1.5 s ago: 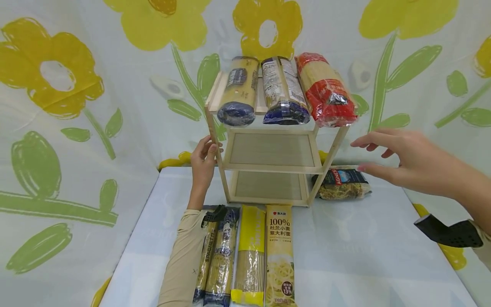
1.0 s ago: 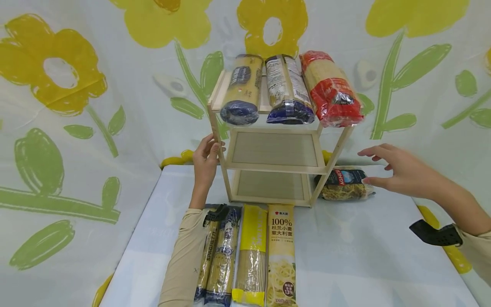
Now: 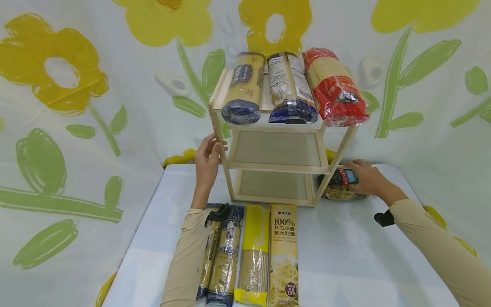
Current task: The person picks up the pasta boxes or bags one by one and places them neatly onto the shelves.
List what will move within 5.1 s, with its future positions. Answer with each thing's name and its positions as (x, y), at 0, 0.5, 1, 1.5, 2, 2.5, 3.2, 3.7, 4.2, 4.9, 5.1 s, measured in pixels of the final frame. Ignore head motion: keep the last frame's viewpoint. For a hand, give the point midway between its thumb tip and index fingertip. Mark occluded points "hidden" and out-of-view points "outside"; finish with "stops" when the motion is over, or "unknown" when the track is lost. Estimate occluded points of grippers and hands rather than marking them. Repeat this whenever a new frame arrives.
black Agnesi pasta bag: (346, 182) (344, 181) (343, 182) (344, 190) (346, 200) (349, 210) (349, 226) (351, 236) (349, 238) (342, 235) (338, 232)
right hand: (346, 178) (344, 181) (344, 184) (343, 190) (349, 200) (354, 210) (355, 230) (357, 239) (357, 239) (352, 234) (351, 230)

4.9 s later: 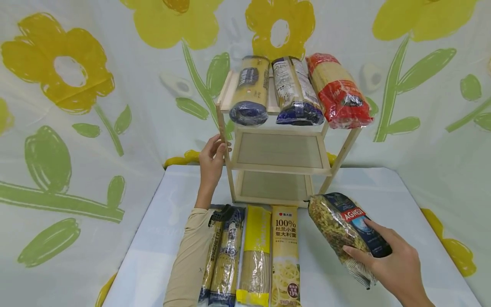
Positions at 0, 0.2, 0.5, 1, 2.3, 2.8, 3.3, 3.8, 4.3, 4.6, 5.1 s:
black Agnesi pasta bag: (348, 234) (344, 231) (340, 221) (327, 202) (301, 146) (301, 145) (303, 146) (303, 148) (305, 147) stops
right hand: (355, 235) (354, 231) (350, 222) (338, 204) (308, 137) (304, 136) (303, 137) (303, 141) (305, 149) (309, 159) (314, 174)

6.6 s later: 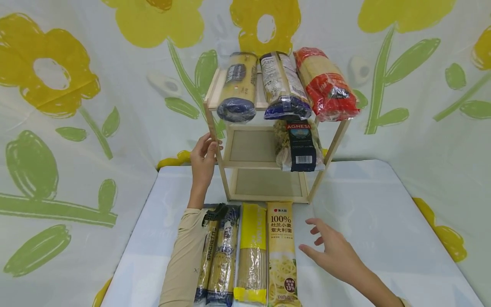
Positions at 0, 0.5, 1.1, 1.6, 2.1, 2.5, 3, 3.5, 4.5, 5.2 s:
cream 100% durum pasta pack: (282, 252) (282, 252) (283, 253) (283, 253) (284, 254) (283, 248) (277, 232) (271, 190) (254, 150) (250, 146)
right hand: (300, 235) (284, 246) (276, 249) (278, 249) (281, 252) (280, 249) (275, 236) (268, 191) (248, 137) (245, 142)

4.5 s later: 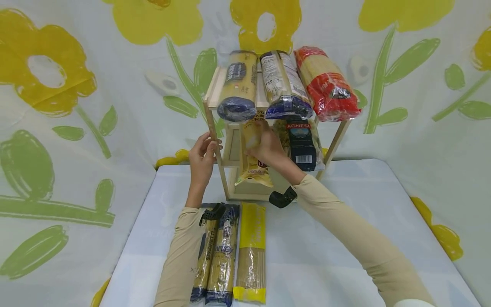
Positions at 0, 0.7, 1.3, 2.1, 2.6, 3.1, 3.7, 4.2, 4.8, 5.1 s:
right hand: (247, 136) (244, 142) (242, 145) (249, 168) (266, 195) (270, 220) (256, 242) (247, 248) (246, 251) (254, 248)

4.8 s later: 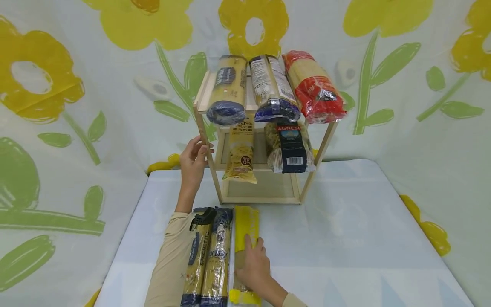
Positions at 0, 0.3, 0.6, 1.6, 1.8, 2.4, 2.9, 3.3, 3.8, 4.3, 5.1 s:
bright yellow spaghetti pack: (246, 254) (250, 251) (256, 246) (280, 208) (283, 200) (286, 181) (287, 181) (288, 183) (290, 187) stops
left hand: (203, 140) (204, 140) (204, 140) (205, 140) (204, 140) (204, 141) (204, 140) (205, 140) (205, 159) (212, 216) (224, 267)
right hand: (240, 255) (248, 251) (259, 245) (285, 211) (287, 201) (285, 181) (284, 186) (282, 192) (311, 178) (328, 130) (325, 126)

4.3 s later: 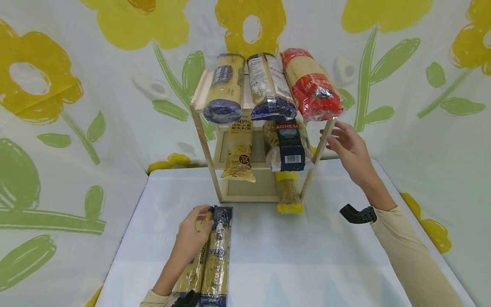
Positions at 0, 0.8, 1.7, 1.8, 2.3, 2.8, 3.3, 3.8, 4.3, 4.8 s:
navy spaghetti pack with portrait logo: (218, 256) (219, 255) (224, 254) (225, 251) (232, 234) (243, 214) (253, 198) (261, 184) (266, 182) (266, 183)
left hand: (210, 215) (224, 265) (221, 266) (222, 264) (229, 244) (240, 222) (252, 198) (260, 182) (265, 180) (269, 184)

